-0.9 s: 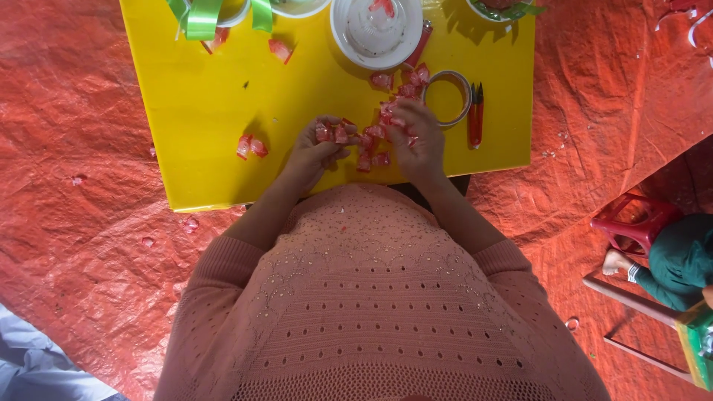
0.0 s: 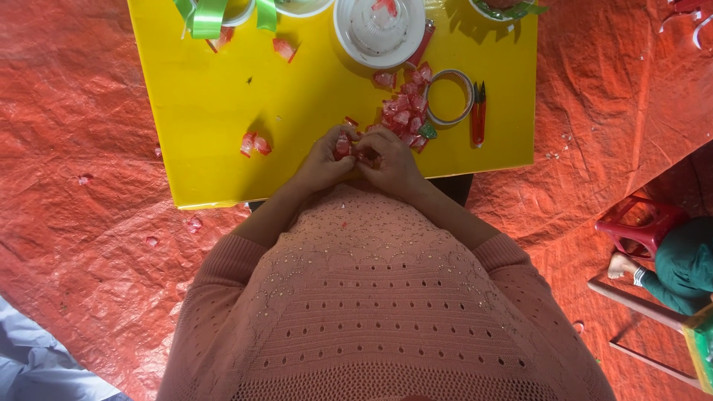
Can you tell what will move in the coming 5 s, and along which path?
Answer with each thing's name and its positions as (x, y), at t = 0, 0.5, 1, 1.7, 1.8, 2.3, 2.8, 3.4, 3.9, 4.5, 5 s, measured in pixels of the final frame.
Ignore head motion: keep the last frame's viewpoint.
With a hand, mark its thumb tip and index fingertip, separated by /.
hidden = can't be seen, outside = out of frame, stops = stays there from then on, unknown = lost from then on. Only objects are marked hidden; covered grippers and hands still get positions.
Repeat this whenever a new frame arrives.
red and pink folded ribbon petals: (343, 145) (341, 143) (331, 136) (340, 134) (339, 135) (348, 138) (353, 141) (353, 142) (347, 134) (344, 136) (338, 132)
left hand: (352, 161)/(359, 140) (357, 158)/(358, 138) (345, 148)/(344, 127) (354, 152)/(351, 128) (357, 149)/(352, 124) (359, 152)/(355, 125) (364, 152)/(363, 133) (365, 156)/(367, 144) (354, 143)/(353, 134) (349, 137)/(349, 127) (331, 127)/(334, 118)
right hand: (357, 159)/(358, 148) (355, 157)/(358, 149) (367, 151)/(367, 132) (402, 107)/(403, 92) (390, 119)/(391, 106) (354, 159)/(362, 127) (361, 156)/(364, 148) (362, 162)/(364, 150) (357, 155)/(361, 148) (352, 153)/(356, 146) (365, 151)/(369, 146)

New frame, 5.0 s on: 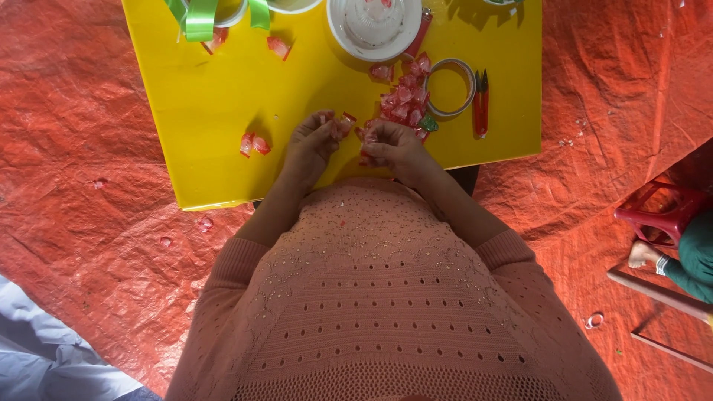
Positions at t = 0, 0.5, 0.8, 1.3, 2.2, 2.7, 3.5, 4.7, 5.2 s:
red and pink folded ribbon petals: (336, 128) (334, 127) (335, 131) (351, 138) (355, 140) (352, 143) (356, 140) (362, 138) (369, 138)
red and pink folded ribbon petal: (367, 134) (365, 133) (358, 110) stops
left hand: (329, 124)/(332, 114) (323, 120)/(335, 105) (328, 127)/(333, 107) (351, 146)/(354, 125) (355, 150)/(360, 136) (354, 147)/(355, 132) (359, 150)/(359, 126) (351, 152)/(355, 138) (364, 155)/(369, 145)
right hand: (364, 146)/(368, 141) (369, 133)/(376, 121) (368, 134)/(370, 119) (349, 152)/(347, 126) (356, 153)/(359, 143) (353, 154)/(359, 146) (356, 146)/(357, 139) (373, 133)/(372, 125) (379, 144)/(371, 128)

